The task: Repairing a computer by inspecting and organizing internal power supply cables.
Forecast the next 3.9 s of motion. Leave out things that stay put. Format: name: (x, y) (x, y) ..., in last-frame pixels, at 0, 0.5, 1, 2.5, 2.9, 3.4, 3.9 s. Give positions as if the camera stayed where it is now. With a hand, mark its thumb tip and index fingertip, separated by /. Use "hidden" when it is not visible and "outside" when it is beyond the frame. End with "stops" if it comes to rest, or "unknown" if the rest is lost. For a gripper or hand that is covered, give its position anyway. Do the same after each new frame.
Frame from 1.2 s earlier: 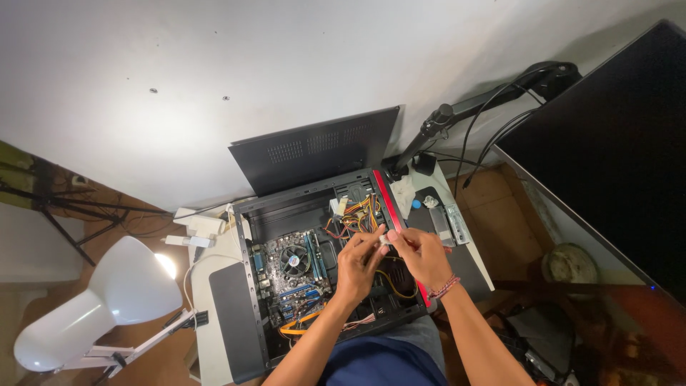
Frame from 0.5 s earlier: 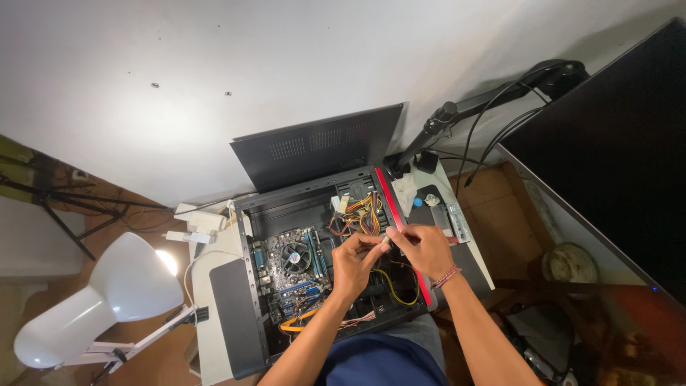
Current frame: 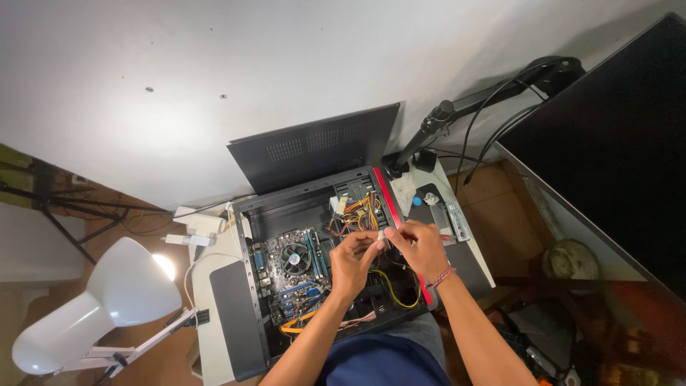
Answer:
yellow and black power cable with white connector: (382, 237) (384, 234) (385, 233) (387, 243) (390, 241) (327, 214) (256, 221)
left hand: (380, 243)/(377, 235) (380, 243)/(379, 236) (381, 242)/(379, 239) (388, 249)/(373, 237) (388, 247)/(372, 235) (328, 220)/(322, 209) (258, 226)/(248, 221)
right hand: (386, 232)/(398, 240) (392, 226)/(402, 238) (394, 225)/(398, 242) (385, 239)/(415, 244) (390, 231)/(410, 241) (391, 245)/(394, 240) (383, 260)/(394, 237)

